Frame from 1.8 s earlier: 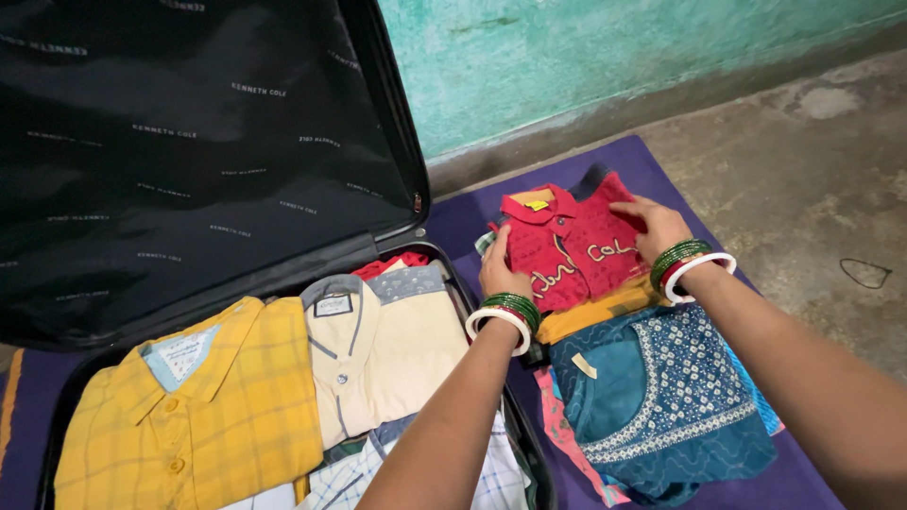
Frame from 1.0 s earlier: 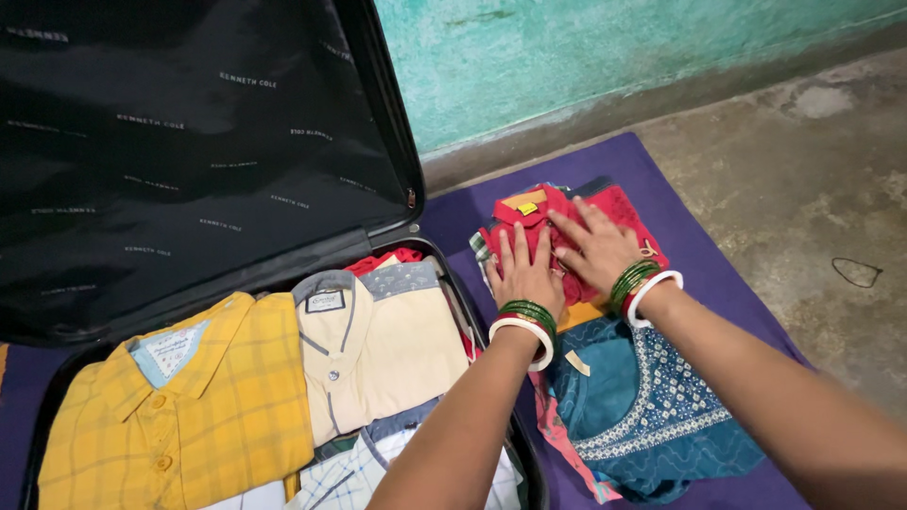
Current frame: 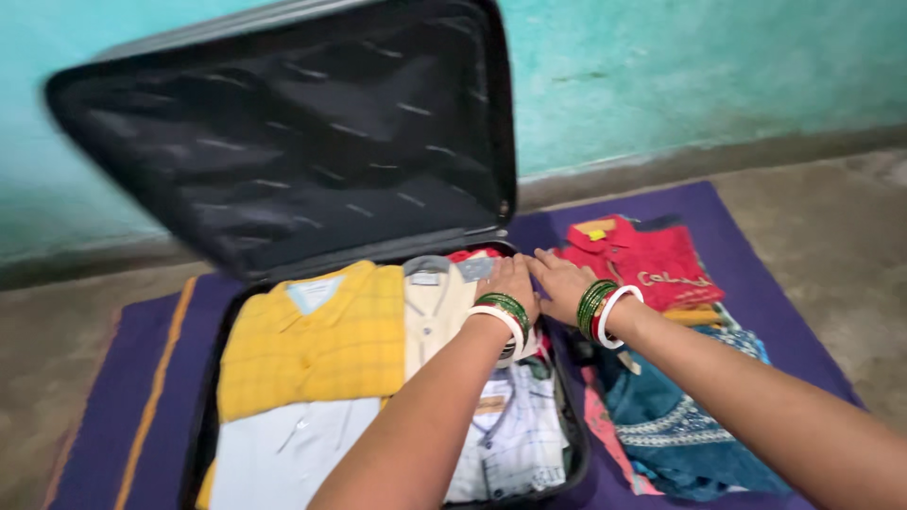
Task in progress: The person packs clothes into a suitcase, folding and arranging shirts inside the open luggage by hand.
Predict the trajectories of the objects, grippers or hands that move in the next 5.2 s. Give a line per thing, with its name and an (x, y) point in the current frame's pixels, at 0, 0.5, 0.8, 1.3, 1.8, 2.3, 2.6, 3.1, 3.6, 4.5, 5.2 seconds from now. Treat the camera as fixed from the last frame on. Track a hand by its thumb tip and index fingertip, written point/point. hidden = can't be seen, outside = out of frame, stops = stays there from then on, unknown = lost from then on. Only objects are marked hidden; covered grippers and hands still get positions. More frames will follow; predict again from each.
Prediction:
yellow checked shirt: (315, 344) (315, 344) (315, 344) (315, 344) (315, 344) (315, 344) (315, 344) (314, 342) (317, 335) (398, 392) (383, 410)
left hand: (538, 295)/(514, 252) (418, 322)/(404, 275) (384, 309)/(382, 287) (413, 442)/(392, 416) (402, 456)/(377, 427) (298, 450)/(286, 430) (303, 455)/(292, 432) (299, 453)/(289, 431) (295, 430)/(295, 420) (273, 433)/(301, 402) (291, 430)/(323, 410)
right hand: (539, 302)/(526, 254) (449, 351)/(413, 297) (412, 356)/(373, 300) (444, 449)/(428, 395) (473, 479)/(434, 420) (336, 464)/(332, 435) (285, 430)/(266, 387) (287, 395)/(280, 378) (317, 320)/(318, 299) (421, 352)/(411, 340) (317, 433)/(353, 389)

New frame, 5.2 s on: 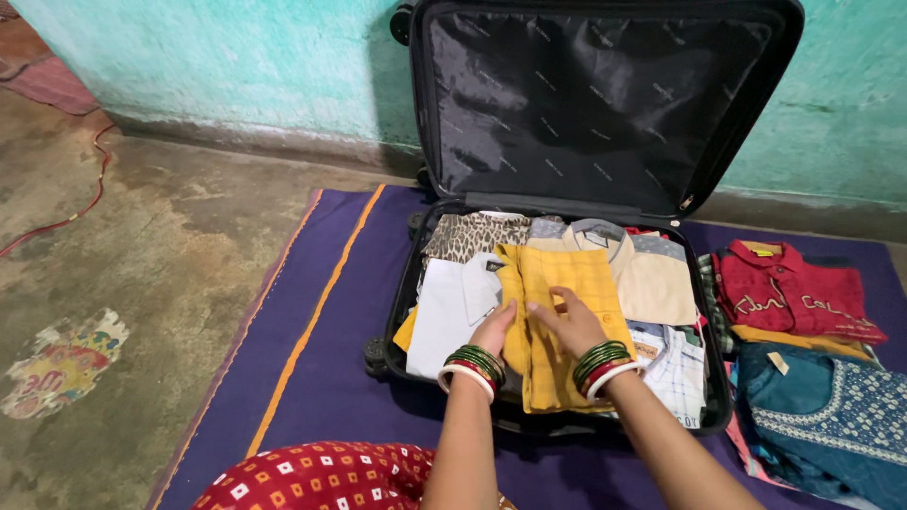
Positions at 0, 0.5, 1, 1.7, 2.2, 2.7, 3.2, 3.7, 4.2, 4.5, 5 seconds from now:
yellow checked shirt: (564, 319) (559, 323) (568, 314) (601, 293) (586, 311) (579, 306) (579, 306) (579, 306) (578, 300) (576, 305) (581, 298)
left hand: (512, 300)/(525, 298) (531, 308)/(534, 311) (552, 329)/(547, 318) (509, 279)/(512, 258) (471, 283)/(448, 246) (524, 320)/(502, 281) (502, 295)/(484, 270) (504, 296)/(491, 286) (503, 252)/(497, 250) (496, 245)/(485, 234) (493, 260)/(481, 268)
right hand: (533, 309)/(554, 291) (586, 319)/(578, 304) (585, 323)/(594, 289) (699, 278)/(693, 250) (728, 312)/(745, 278) (597, 353)/(599, 303) (596, 357)/(593, 302) (601, 361)/(597, 305) (580, 303)/(585, 271) (524, 279)/(521, 258) (523, 272)/(520, 260)

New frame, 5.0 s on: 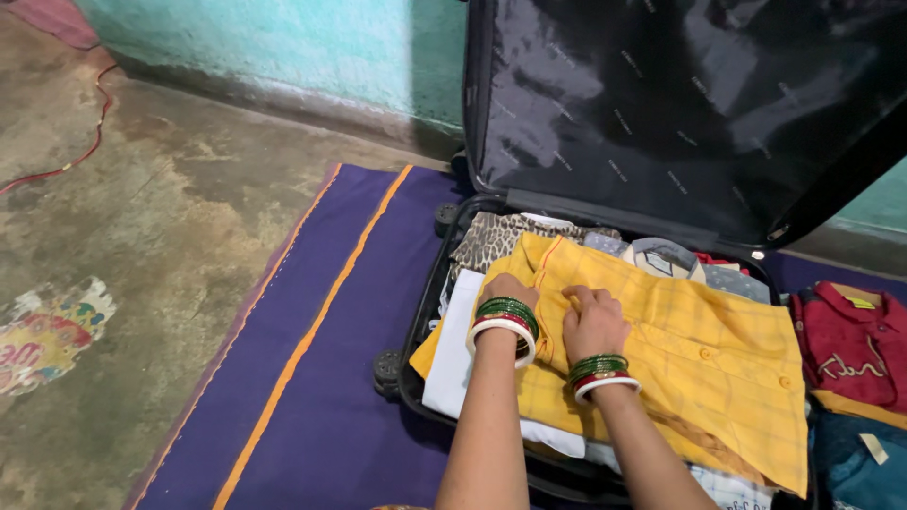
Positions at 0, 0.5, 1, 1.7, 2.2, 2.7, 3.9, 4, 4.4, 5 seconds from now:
yellow checked shirt: (635, 347) (629, 335) (630, 339) (629, 342) (635, 345) (671, 354) (638, 351) (640, 352) (645, 353) (677, 354)
left hand: (536, 291)/(519, 298) (556, 281)/(553, 289) (547, 276)/(548, 278) (598, 300)/(609, 296) (535, 287)/(533, 279) (516, 313)/(469, 310) (556, 298)/(544, 287) (564, 310)/(546, 295) (555, 346)/(552, 314) (532, 301)/(539, 265)
right hand: (570, 310)/(568, 294) (547, 315)/(562, 272) (623, 317)/(626, 287) (600, 289)/(605, 291) (741, 318)/(742, 306) (864, 368)/(872, 351) (747, 348)/(752, 330) (750, 349)/(758, 333) (761, 352)/(769, 335) (895, 308)/(906, 274)

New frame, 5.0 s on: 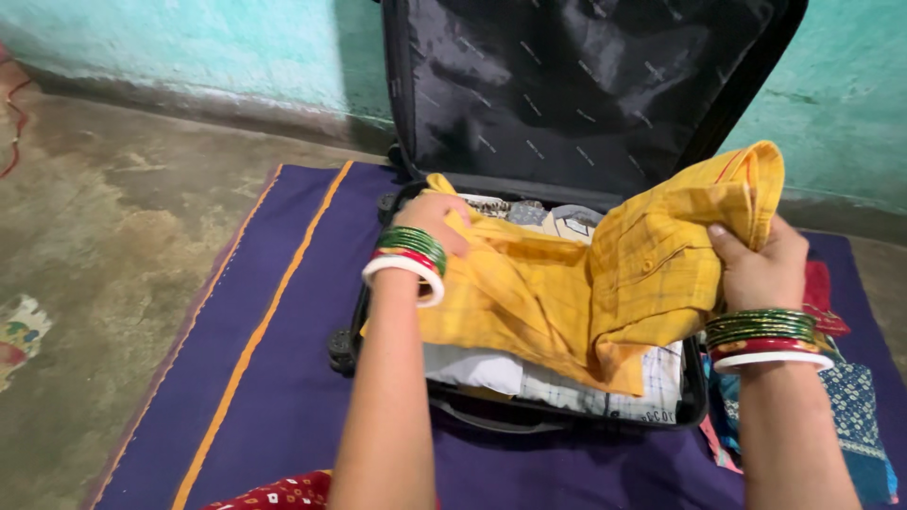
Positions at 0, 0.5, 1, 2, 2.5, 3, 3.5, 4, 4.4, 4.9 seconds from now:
yellow checked shirt: (581, 290) (554, 293) (578, 308) (530, 321) (534, 322) (537, 323) (540, 326) (535, 333) (543, 330) (529, 332)
left hand: (457, 255)/(461, 225) (320, 235)/(319, 219) (546, 286)/(522, 248) (572, 316)/(551, 278) (572, 316)/(549, 277) (638, 334)/(615, 291) (671, 355)/(653, 313) (622, 312)/(619, 290) (596, 270)/(595, 270) (648, 295)/(643, 288)
right hand: (712, 223)/(717, 197) (778, 248)/(793, 227) (798, 300)/(813, 287) (756, 379)/(751, 382) (739, 387)/(773, 384) (742, 396)/(741, 411) (746, 361)/(734, 351) (736, 373)/(737, 360) (731, 378)/(733, 368) (727, 378)/(726, 367)

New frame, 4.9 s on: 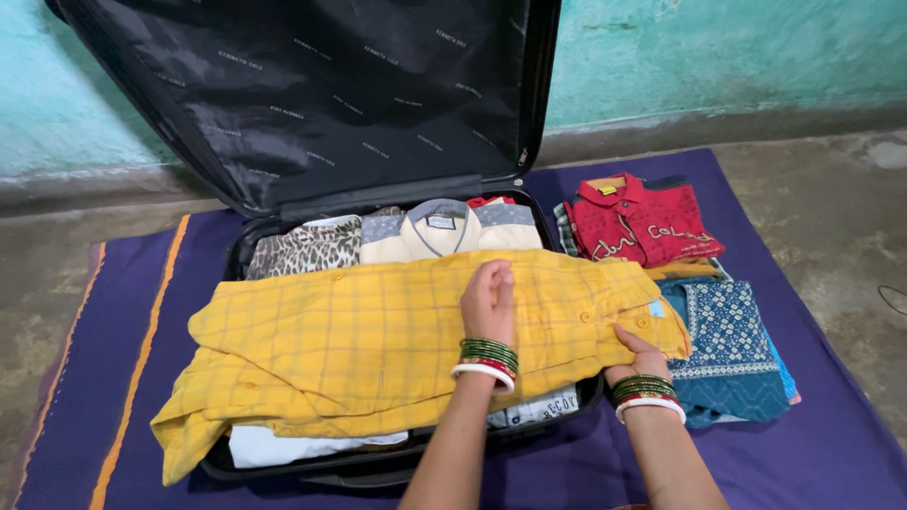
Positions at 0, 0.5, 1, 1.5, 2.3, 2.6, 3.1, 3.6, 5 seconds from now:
yellow checked shirt: (422, 340) (403, 344) (343, 347) (347, 349) (350, 350) (356, 350) (344, 361) (343, 362) (349, 352)
left hand: (508, 276)/(505, 268) (414, 293)/(459, 274) (412, 307)/(447, 286) (414, 310)/(444, 288) (405, 301)/(430, 281) (381, 310)/(419, 296) (369, 324)/(399, 320) (401, 338)/(415, 334) (415, 376)/(416, 359)
right hand: (618, 326)/(619, 311) (585, 306)/(598, 272) (437, 342)/(439, 308) (419, 353)/(409, 328) (434, 350)/(419, 310) (431, 356)/(420, 311) (428, 406)/(426, 361) (411, 411)/(415, 392) (470, 346)/(471, 289)

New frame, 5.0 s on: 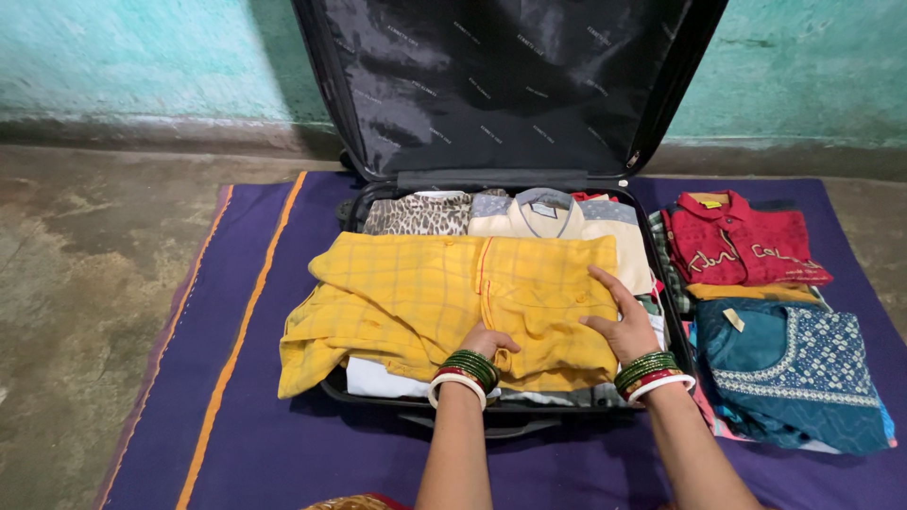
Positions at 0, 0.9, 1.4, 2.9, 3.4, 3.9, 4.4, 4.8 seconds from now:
yellow checked shirt: (461, 309) (518, 307) (516, 310) (513, 312) (472, 307) (452, 306) (445, 305) (445, 303)
left hand: (514, 342)/(514, 328) (564, 341)/(556, 283) (595, 293)/(605, 267) (578, 308)/(592, 304) (550, 286)/(578, 300) (491, 267)/(519, 276) (495, 274)/(478, 268) (500, 278)/(495, 262)
right hand: (582, 321)/(590, 269) (721, 310)/(713, 255) (714, 312)/(706, 267) (697, 328)/(678, 260) (595, 305)/(571, 245) (514, 312)/(503, 255) (536, 273)/(554, 233) (513, 314)/(523, 273)

